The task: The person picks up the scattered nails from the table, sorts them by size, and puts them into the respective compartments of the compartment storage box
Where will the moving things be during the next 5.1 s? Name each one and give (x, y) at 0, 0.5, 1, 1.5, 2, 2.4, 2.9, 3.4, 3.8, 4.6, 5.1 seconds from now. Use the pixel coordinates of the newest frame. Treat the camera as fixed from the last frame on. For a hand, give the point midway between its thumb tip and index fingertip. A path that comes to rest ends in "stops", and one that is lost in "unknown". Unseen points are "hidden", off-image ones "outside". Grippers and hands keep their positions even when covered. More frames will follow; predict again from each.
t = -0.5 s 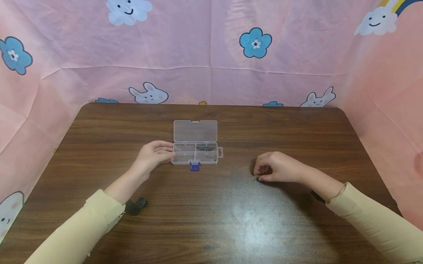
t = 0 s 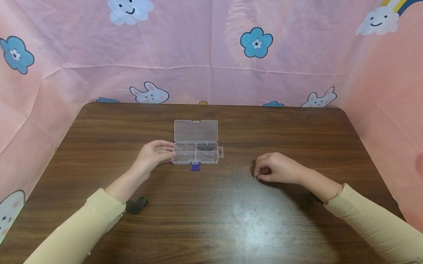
small metal nail: (256, 177) (255, 177) (256, 176) (262, 212) (262, 212) (262, 212) (252, 213) (251, 213) (251, 212) (245, 183) (222, 163)
right hand: (250, 177) (251, 176) (251, 176) (256, 187) (255, 212) (255, 211) (244, 212) (247, 210) (247, 210) (240, 183) (220, 164)

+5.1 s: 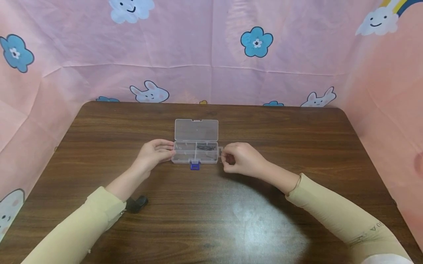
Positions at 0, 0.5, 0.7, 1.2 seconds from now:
right hand: (220, 163) (207, 155) stops

